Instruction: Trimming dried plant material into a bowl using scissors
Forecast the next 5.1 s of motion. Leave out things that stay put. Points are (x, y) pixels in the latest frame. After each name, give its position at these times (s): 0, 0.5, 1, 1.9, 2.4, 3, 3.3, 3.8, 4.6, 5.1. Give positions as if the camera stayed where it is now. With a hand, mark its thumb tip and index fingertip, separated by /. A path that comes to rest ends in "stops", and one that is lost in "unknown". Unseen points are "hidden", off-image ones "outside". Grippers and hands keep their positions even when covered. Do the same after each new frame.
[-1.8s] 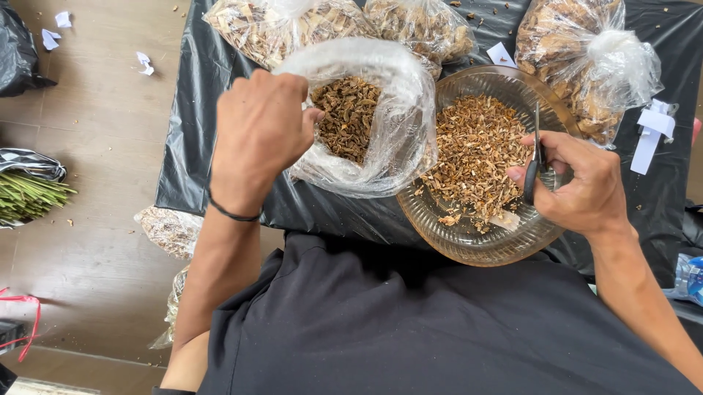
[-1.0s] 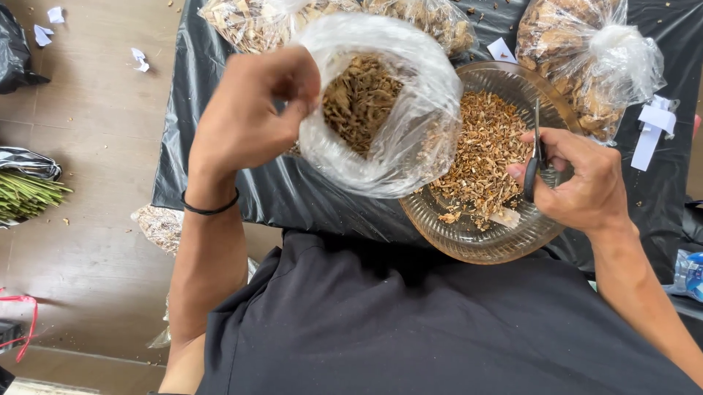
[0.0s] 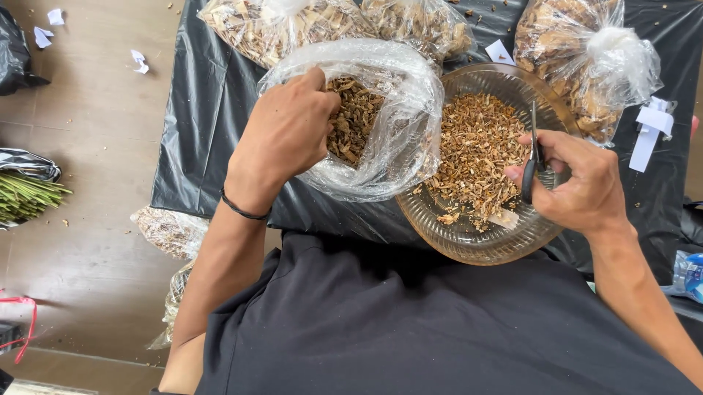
black-handled scissors: (533, 156) (533, 156) (533, 156) (531, 157) (531, 157) (531, 158) (531, 158) (532, 157) (534, 159) (514, 185)
small dried bark piece: hidden hidden hidden hidden hidden hidden hidden hidden (461, 150) (485, 147)
left hand: (319, 114)/(311, 131) (334, 110)/(326, 139) (299, 104)/(320, 104) (322, 115)/(330, 120) (310, 109)/(335, 110) (305, 108)/(325, 113) (302, 106)/(327, 108) (316, 109)/(323, 115) (460, 151)/(451, 164) (477, 146)/(481, 150)
right hand: (508, 169)/(525, 144) (507, 169)/(525, 143) (508, 168)/(524, 145) (507, 169)/(525, 145) (506, 171)/(526, 144) (507, 171)/(525, 145) (506, 169)/(525, 145) (506, 170)/(526, 143) (510, 172)/(525, 147) (497, 200)/(506, 191)

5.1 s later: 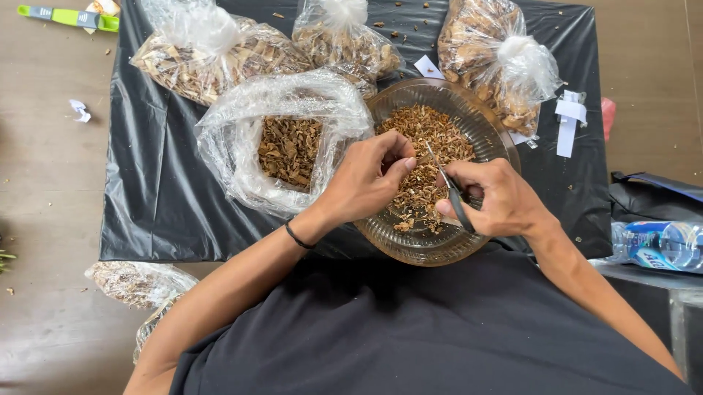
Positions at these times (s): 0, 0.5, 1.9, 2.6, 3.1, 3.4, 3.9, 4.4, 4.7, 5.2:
small dried bark piece: (416, 158) (418, 165) (418, 169) stops
left hand: (409, 159)/(414, 162) (411, 164)/(416, 169) (407, 167)/(414, 179) (409, 167)/(415, 176) (410, 169)/(416, 175) (410, 171)/(416, 177) (413, 169)/(422, 175) stops

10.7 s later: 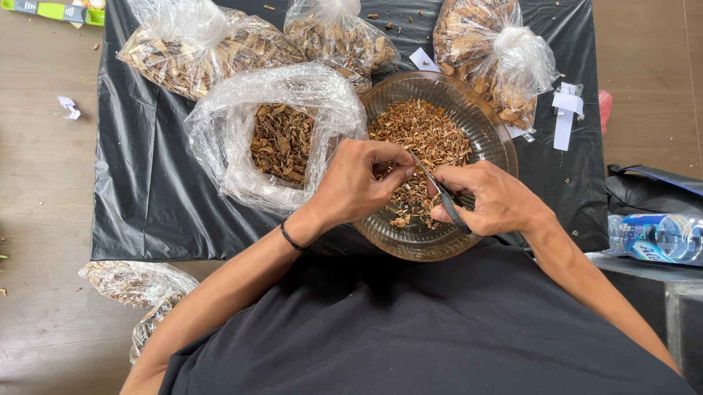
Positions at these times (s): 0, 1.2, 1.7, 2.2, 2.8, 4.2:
black-handled scissors: (440, 190) (445, 185) (456, 153) (454, 154) (455, 155) (460, 127)
left hand: (407, 163)/(419, 169) (413, 173)/(416, 179) (364, 141)/(375, 134) (246, 133)/(280, 127) (267, 119)/(287, 122) (265, 120)/(292, 93)
right hand: (431, 209)/(435, 200) (432, 203)/(437, 191) (436, 171)/(444, 146) (438, 173)/(441, 149) (441, 173)/(443, 152) (436, 148)/(444, 114)

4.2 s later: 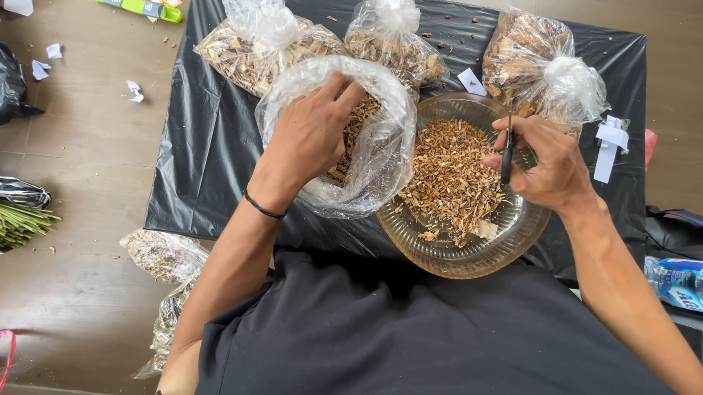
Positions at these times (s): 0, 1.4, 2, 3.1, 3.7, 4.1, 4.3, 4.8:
black-handled scissors: (509, 143) (496, 148) (490, 182) (475, 194) (476, 198) stops
small dried bark piece: hidden (370, 96) (453, 145) (457, 165) (452, 170) stops
left hand: (325, 116)/(353, 94) (363, 96)/(369, 104) (448, 147)/(451, 143) (447, 163)/(451, 168) (436, 168)/(445, 176) stops
right hand: (481, 160)/(494, 129) (470, 163)/(489, 131) (466, 198)/(465, 172) (463, 211)/(458, 197) (466, 210)/(458, 201) (465, 215)/(459, 205) (463, 216)/(461, 208) (460, 216)/(463, 210)

